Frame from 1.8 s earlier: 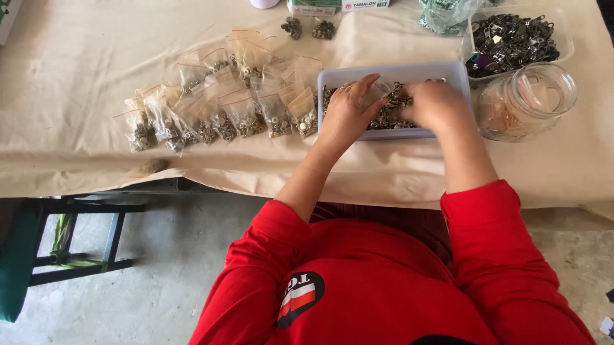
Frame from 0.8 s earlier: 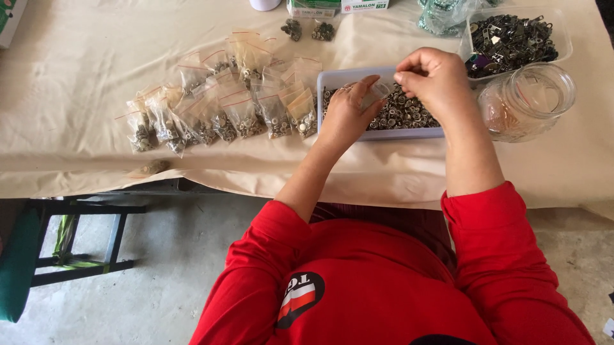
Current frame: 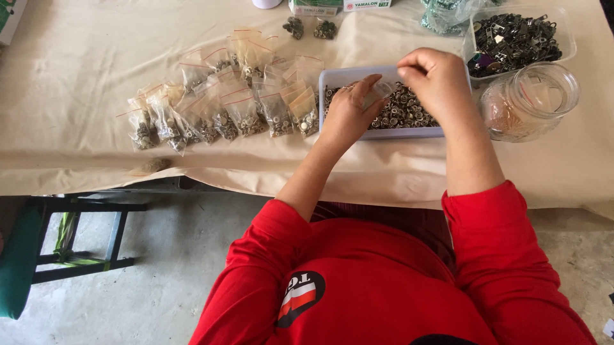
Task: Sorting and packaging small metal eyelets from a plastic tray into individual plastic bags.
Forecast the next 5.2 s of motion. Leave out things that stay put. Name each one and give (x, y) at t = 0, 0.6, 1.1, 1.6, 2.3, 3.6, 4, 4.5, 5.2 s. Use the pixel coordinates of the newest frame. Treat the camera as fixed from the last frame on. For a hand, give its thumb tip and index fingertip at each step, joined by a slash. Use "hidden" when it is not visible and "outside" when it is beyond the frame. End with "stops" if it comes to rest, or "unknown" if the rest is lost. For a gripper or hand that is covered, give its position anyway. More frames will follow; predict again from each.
right hand: (402, 71)/(396, 68) (404, 102)/(400, 96) (411, 73)/(408, 68) (394, 77)/(389, 71) (393, 77)/(389, 69) (390, 85)/(384, 76) (387, 84)/(379, 77) (404, 119)/(401, 105) (407, 82)/(401, 83)

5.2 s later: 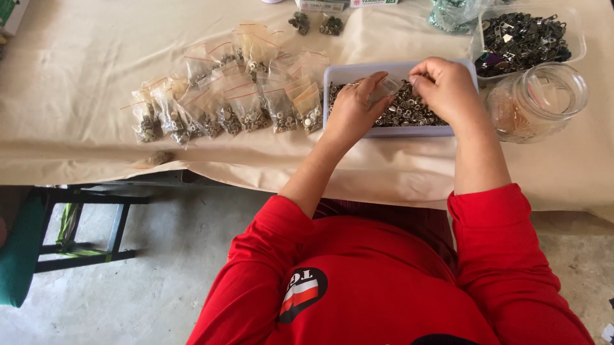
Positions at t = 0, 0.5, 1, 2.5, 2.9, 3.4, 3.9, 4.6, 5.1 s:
right hand: (414, 79)/(408, 80) (406, 70)/(397, 65) (402, 69)/(397, 69) (389, 109)/(386, 107) (412, 79)/(410, 76) (397, 75)/(397, 74) (399, 73)/(398, 74) (394, 81)/(386, 72) (396, 82)/(393, 81)

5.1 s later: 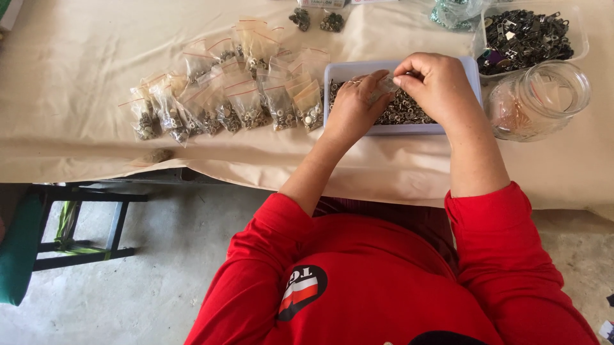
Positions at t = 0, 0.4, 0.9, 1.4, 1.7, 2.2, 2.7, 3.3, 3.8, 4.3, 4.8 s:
right hand: (398, 80)/(395, 79) (395, 78)/(389, 71) (397, 123)/(396, 118) (414, 86)/(409, 81) (402, 76)/(399, 73) (400, 78)/(393, 72) (397, 80)/(389, 68) (406, 96)/(402, 94) (391, 110)/(390, 107) (407, 76)/(408, 73) (400, 80)/(397, 73)

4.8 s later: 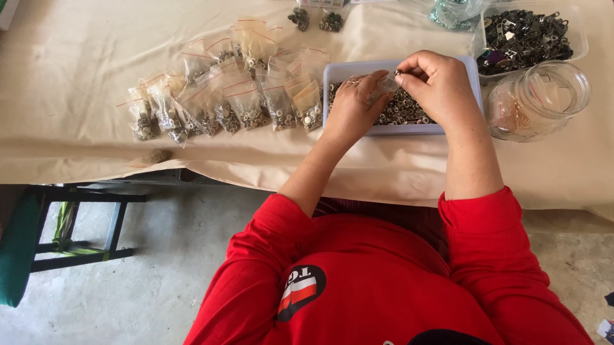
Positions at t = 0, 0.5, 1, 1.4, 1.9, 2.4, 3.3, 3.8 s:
small clear zip bag of eyelets: (386, 84) (385, 85) (384, 87) (384, 87) (385, 87) (386, 86) (393, 119) (280, 110)
left hand: (390, 94)/(385, 72) (390, 95)/(385, 72) (389, 95)/(384, 73) (390, 96)/(386, 73) (389, 96)/(385, 74) (390, 95)/(385, 70) (400, 132)/(403, 122) (311, 117)/(310, 122)
right hand: (400, 80)/(398, 72) (398, 82)/(395, 72) (402, 76)/(398, 69) (405, 80)/(389, 74) (400, 79)/(394, 74) (416, 74)/(401, 67) (405, 108)/(412, 108) (456, 157)/(458, 141)

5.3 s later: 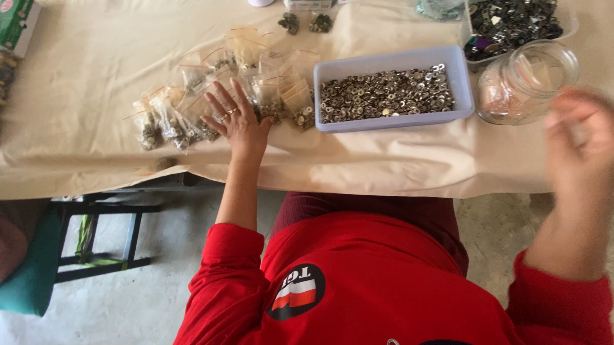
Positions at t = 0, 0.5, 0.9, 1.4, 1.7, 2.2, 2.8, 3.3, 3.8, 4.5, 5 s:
small clear zip bag: hidden hidden (480, 102) (390, 151) (377, 156) (381, 177) (365, 208) (327, 152) (323, 138) (315, 103) (370, 76)
left hand: (271, 120)/(231, 82) (272, 122)/(229, 89) (347, 130)/(318, 76) (381, 162)/(396, 152) (385, 161)/(387, 154) (382, 176)/(393, 171) (376, 226)/(398, 202) (333, 168)/(337, 144) (332, 150)/(333, 133) (330, 124)/(325, 90) (379, 88)/(369, 54)
right hand: (551, 116)/(560, 105) (530, 73)/(537, 66) (500, 107)/(503, 109) (412, 151)/(416, 133) (392, 163)/(387, 145) (387, 183)/(387, 182) (379, 218)/(376, 217) (361, 105)/(359, 103) (376, 112)/(371, 103) (388, 100)/(392, 101) (399, 107)/(395, 90)

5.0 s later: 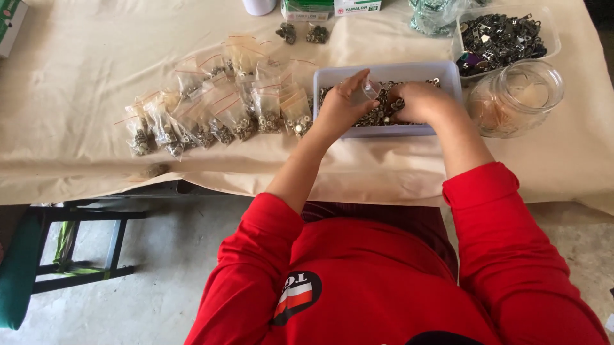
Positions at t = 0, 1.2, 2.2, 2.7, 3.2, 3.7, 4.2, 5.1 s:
handful of metal eyelets: (395, 103) (392, 80) (397, 78) (392, 78) (398, 71) (393, 74) (396, 74) (402, 68)
left hand: (376, 104)/(367, 70) (376, 110)/(376, 82) (376, 109)/(377, 83) (377, 108)/(376, 82) (383, 100)/(380, 74) (385, 100)/(381, 75) stops
right hand: (394, 121)/(390, 105) (382, 89)/(378, 84) (385, 86)/(380, 81) (383, 89)/(376, 81) (390, 76)/(384, 71) (384, 82)/(377, 73) (383, 84)/(381, 70) (391, 76)/(383, 70)

